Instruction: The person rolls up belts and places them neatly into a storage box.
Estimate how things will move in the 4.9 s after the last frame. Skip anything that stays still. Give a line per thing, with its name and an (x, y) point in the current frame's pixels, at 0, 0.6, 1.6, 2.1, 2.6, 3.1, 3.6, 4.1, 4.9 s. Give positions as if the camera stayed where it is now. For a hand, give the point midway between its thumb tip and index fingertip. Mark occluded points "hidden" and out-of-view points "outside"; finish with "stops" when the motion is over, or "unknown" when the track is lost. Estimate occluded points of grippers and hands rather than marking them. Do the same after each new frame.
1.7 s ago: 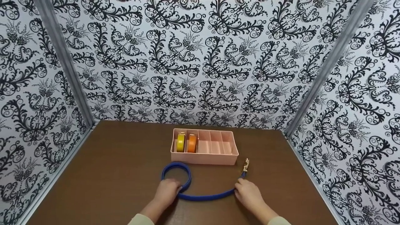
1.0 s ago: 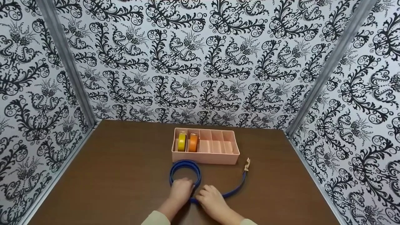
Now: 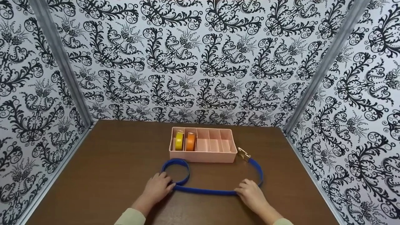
blue belt with gold buckle: (197, 191) (203, 186) (207, 191) (207, 191) (205, 191) (203, 192) (203, 194) (203, 195) (205, 193)
left hand: (174, 186) (163, 185) (194, 194) (195, 193) (184, 187) (164, 179) (158, 183) (145, 181) (140, 173)
right hand: (236, 194) (253, 187) (215, 192) (214, 191) (214, 191) (213, 191) (213, 191) (215, 192) (221, 190)

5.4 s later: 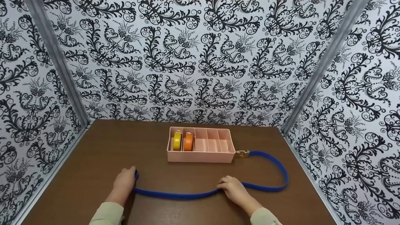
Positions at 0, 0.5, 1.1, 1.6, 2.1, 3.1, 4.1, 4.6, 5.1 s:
blue belt with gold buckle: (203, 195) (204, 193) (204, 193) (204, 192) (205, 190) (206, 187) (216, 178) (222, 165) (222, 164)
left hand: (134, 175) (141, 176) (149, 181) (148, 177) (151, 182) (159, 191) (183, 191) (191, 193) (193, 193)
right hand: (220, 189) (221, 189) (220, 189) (221, 189) (220, 189) (220, 182) (198, 192) stops

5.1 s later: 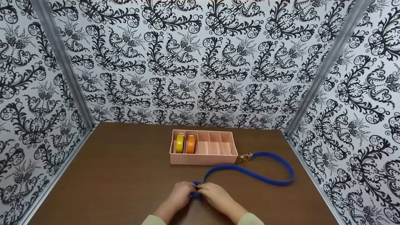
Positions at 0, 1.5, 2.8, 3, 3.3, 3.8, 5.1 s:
blue belt with gold buckle: (224, 167) (235, 184) (238, 190) (234, 181) (233, 179) (232, 188) (235, 191)
left hand: (195, 195) (198, 186) stops

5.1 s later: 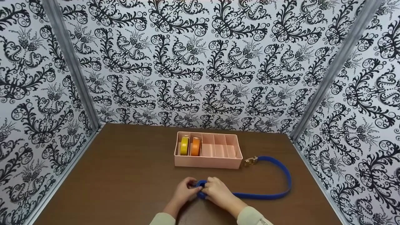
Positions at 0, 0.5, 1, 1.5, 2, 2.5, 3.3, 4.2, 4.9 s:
blue belt with gold buckle: (240, 195) (201, 195) stops

